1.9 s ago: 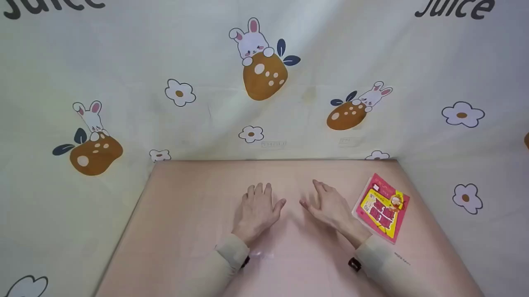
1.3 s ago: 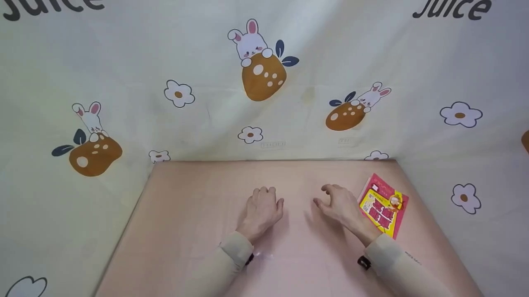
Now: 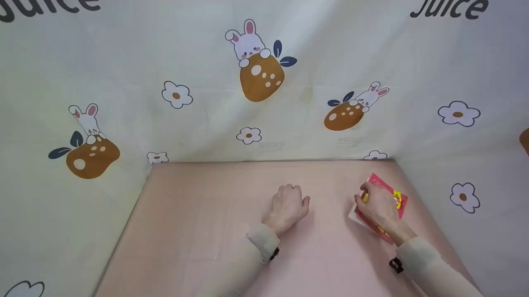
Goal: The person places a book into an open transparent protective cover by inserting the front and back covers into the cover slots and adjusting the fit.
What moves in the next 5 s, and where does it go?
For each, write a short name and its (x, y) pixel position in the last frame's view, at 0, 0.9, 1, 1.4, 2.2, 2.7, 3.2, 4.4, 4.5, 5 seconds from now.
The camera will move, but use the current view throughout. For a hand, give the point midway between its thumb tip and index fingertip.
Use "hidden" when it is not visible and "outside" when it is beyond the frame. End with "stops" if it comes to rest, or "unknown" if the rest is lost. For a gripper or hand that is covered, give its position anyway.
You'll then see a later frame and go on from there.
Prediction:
pink and yellow paperback book: (380, 208) (374, 207) (374, 207) (375, 207) (378, 208) (378, 208) (378, 208) (380, 203) (380, 202) (377, 194)
left hand: (300, 201) (328, 199) (331, 199) (343, 206) (349, 213) (351, 218) (351, 219) (351, 218) (351, 216) (352, 207)
right hand: (355, 196) (374, 202) (376, 203) (384, 203) (390, 204) (392, 205) (391, 204) (401, 191) (400, 190) (396, 182)

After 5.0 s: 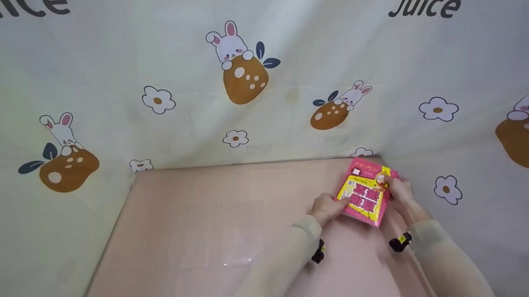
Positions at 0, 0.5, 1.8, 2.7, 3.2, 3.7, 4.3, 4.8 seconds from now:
pink and yellow paperback book: (365, 191) (363, 187) (334, 186) (332, 196) (328, 193) (318, 184) (306, 183) (295, 185)
left hand: (341, 205) (336, 195) (306, 182) (301, 184) (295, 181) (288, 179) (286, 185) (281, 187)
right hand: (383, 178) (383, 174) (356, 181) (344, 182) (341, 180) (338, 177) (327, 182) (313, 190)

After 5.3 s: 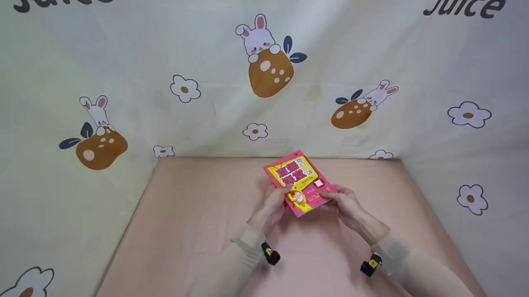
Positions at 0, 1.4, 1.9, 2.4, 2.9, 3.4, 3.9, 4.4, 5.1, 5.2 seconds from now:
pink and yellow paperback book: (300, 182) (270, 194) (261, 205) (256, 216) (254, 223) stops
left hand: (287, 183) (256, 188) (246, 205) (239, 216) (237, 225) (239, 225) (252, 228) (263, 224) (259, 222) (257, 223)
right hand: (319, 190) (286, 196) (276, 208) (269, 221) (269, 228) (271, 229) (271, 227) (270, 220) (261, 211) (259, 209)

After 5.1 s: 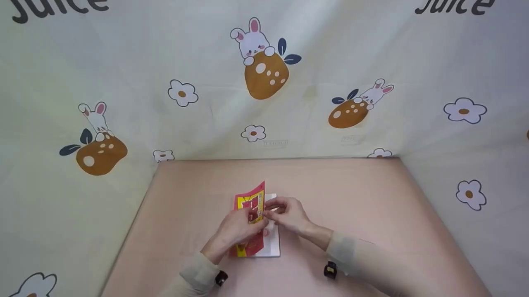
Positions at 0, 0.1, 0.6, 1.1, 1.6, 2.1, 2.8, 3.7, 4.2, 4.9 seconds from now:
pink and yellow paperback book: (255, 224) (254, 224) (254, 225) (253, 224) (249, 224) (247, 224) stops
left hand: (259, 223) (257, 223) (246, 225) (235, 224) (210, 213) (203, 221) stops
right hand: (261, 212) (259, 210) (244, 212) (231, 219) (224, 218) (215, 220) (218, 219) (216, 220) (214, 222) (220, 222)

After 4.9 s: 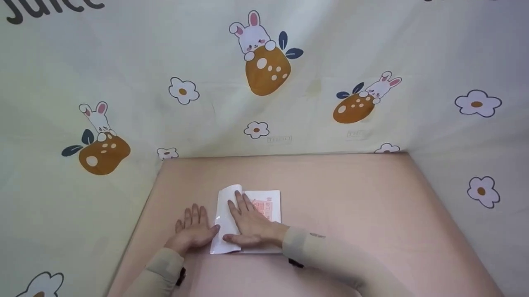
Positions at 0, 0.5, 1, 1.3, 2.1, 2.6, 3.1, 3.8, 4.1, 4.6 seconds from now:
left hand: (207, 218) (207, 218) (210, 216) (209, 216) (210, 219) (211, 217) (219, 215) (239, 218) (249, 226) (261, 230)
right hand: (223, 220) (228, 233) (219, 232) (226, 236) (217, 239) (222, 227) (243, 223) (266, 208) (273, 204) (272, 198)

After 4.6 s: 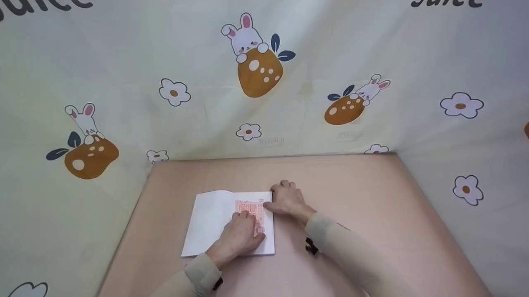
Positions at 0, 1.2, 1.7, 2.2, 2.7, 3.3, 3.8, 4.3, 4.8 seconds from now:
left hand: (254, 232) (259, 233) (257, 223) (253, 221) (252, 217) (246, 215) (231, 208) (213, 206) (206, 208)
right hand: (265, 200) (259, 195) (253, 198) (254, 199) (253, 206) (253, 215) stops

